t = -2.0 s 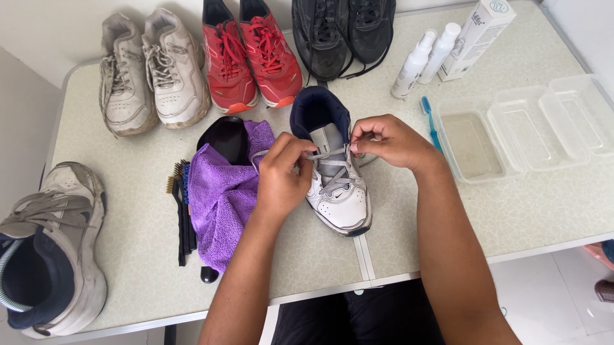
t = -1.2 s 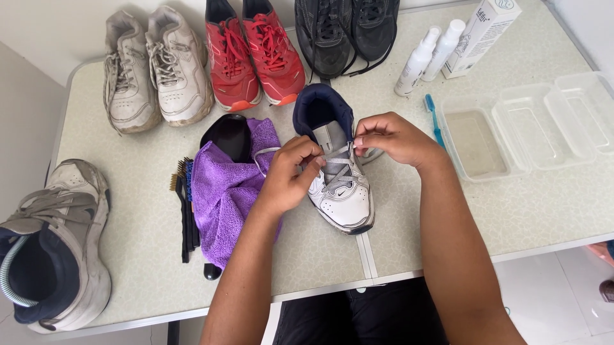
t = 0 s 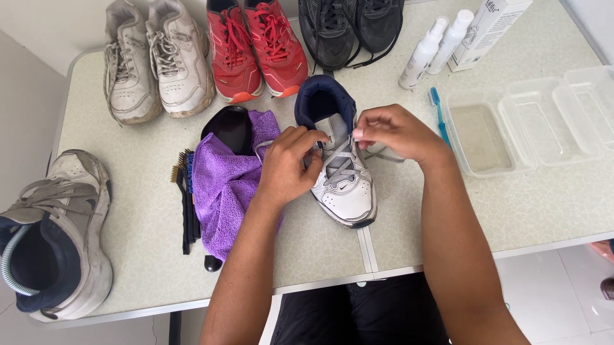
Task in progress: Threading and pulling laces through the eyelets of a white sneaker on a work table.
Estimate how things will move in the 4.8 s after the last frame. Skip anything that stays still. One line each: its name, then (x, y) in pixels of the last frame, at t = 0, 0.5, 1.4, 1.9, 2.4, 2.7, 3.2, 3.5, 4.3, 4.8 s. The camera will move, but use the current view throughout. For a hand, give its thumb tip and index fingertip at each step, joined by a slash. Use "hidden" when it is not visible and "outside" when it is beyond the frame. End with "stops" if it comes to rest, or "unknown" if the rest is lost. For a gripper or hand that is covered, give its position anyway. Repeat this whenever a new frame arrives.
white sneaker with navy collar: (337, 155) (331, 156) (330, 157) (331, 156) (330, 156) (329, 156) (326, 156) stops
grey shoelace: (339, 156) (334, 158) (331, 159) (332, 159) (331, 158) (330, 159) (327, 157) (326, 159) (325, 158) (332, 157)
left hand: (315, 154)/(327, 141) (309, 153)/(316, 141) (309, 154)/(305, 117) (304, 156)/(301, 125) (310, 154)/(310, 160) (309, 154)/(306, 161) (306, 150)/(305, 158) (288, 142)/(290, 153) (213, 138)/(222, 150) (314, 147)/(300, 125)
right hand: (357, 136)/(360, 143) (354, 139)/(358, 147) (348, 147)/(349, 151) (351, 146)/(351, 150) (350, 146)/(352, 150) (349, 147)/(350, 152) (346, 146)/(350, 152) (361, 131)/(367, 140) (453, 107)/(457, 96) (389, 158)/(369, 144)

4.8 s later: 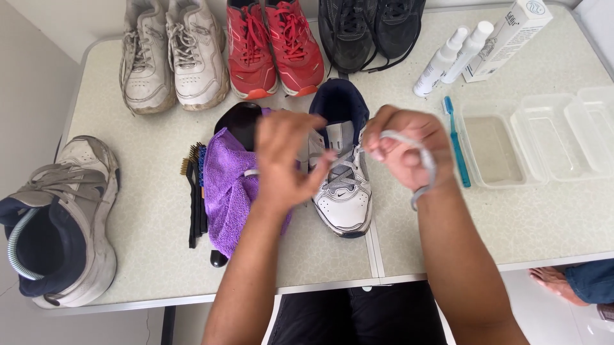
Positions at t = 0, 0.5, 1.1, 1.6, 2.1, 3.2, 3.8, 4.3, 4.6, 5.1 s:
grey shoelace: (349, 159) (369, 175) (371, 147) hidden hidden (335, 165) (335, 168) stops
left hand: (331, 148)/(318, 125) (365, 152)/(360, 147) (360, 155)/(356, 146) (325, 142)/(323, 133) (332, 148)/(314, 153) (312, 142)/(311, 150) (315, 143)/(314, 147) (316, 141)/(314, 145) (312, 137)/(313, 144) (310, 135)/(312, 143)
right hand: (407, 164)/(387, 149) (389, 200)/(370, 185) (533, 76)/(535, 67) unknown

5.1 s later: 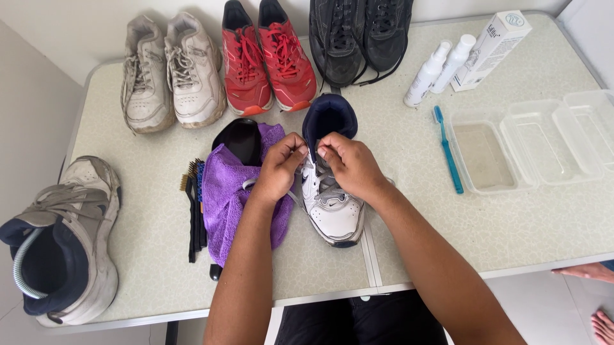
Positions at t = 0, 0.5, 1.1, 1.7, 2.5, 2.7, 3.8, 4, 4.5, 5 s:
grey shoelace: (328, 179) (327, 178) (328, 179) (329, 179) (330, 179) (338, 178) stops
left hand: (303, 146)/(305, 153) (303, 145)/(306, 152) (310, 149)/(308, 147) (313, 154)/(309, 152) (312, 153)/(310, 156) (317, 150)/(311, 149) (334, 148)/(328, 140) (338, 142)/(332, 135) (342, 141)/(337, 140) (334, 140)/(340, 126)
right hand: (322, 149)/(317, 148) (322, 147)/(318, 147) (323, 148)/(316, 147) (321, 149)/(317, 149) (325, 154)/(322, 153) (335, 149)/(331, 148) (341, 156)/(336, 160) (349, 153)/(343, 160) (354, 150)/(352, 155) (354, 153)/(353, 156)

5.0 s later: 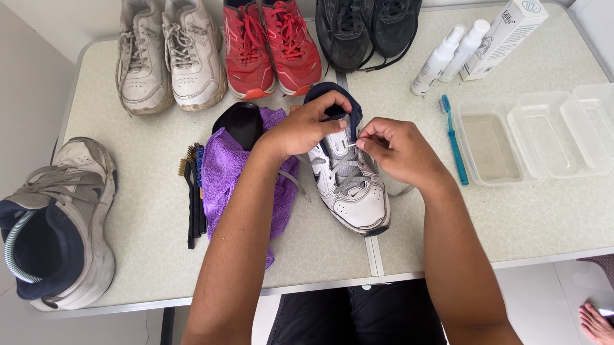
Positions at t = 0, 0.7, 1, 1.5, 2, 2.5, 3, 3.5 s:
grey shoelace: (347, 168) (347, 167) (342, 168) (343, 168) (341, 169) (341, 173) (340, 175) (335, 176)
left hand: (341, 128)/(348, 114) (329, 150)/(335, 113) (326, 149)/(335, 113) (321, 147)/(336, 114) (325, 148)/(334, 114) (321, 137)/(337, 111) (320, 139)/(333, 111) (321, 132)/(331, 103)
right hand: (362, 142)/(360, 145) (354, 150)/(351, 149) (344, 149)/(341, 149) (348, 148)/(343, 147) (342, 149)/(338, 141) (338, 149)/(336, 148) (337, 149)/(337, 148) (325, 146)/(326, 146)

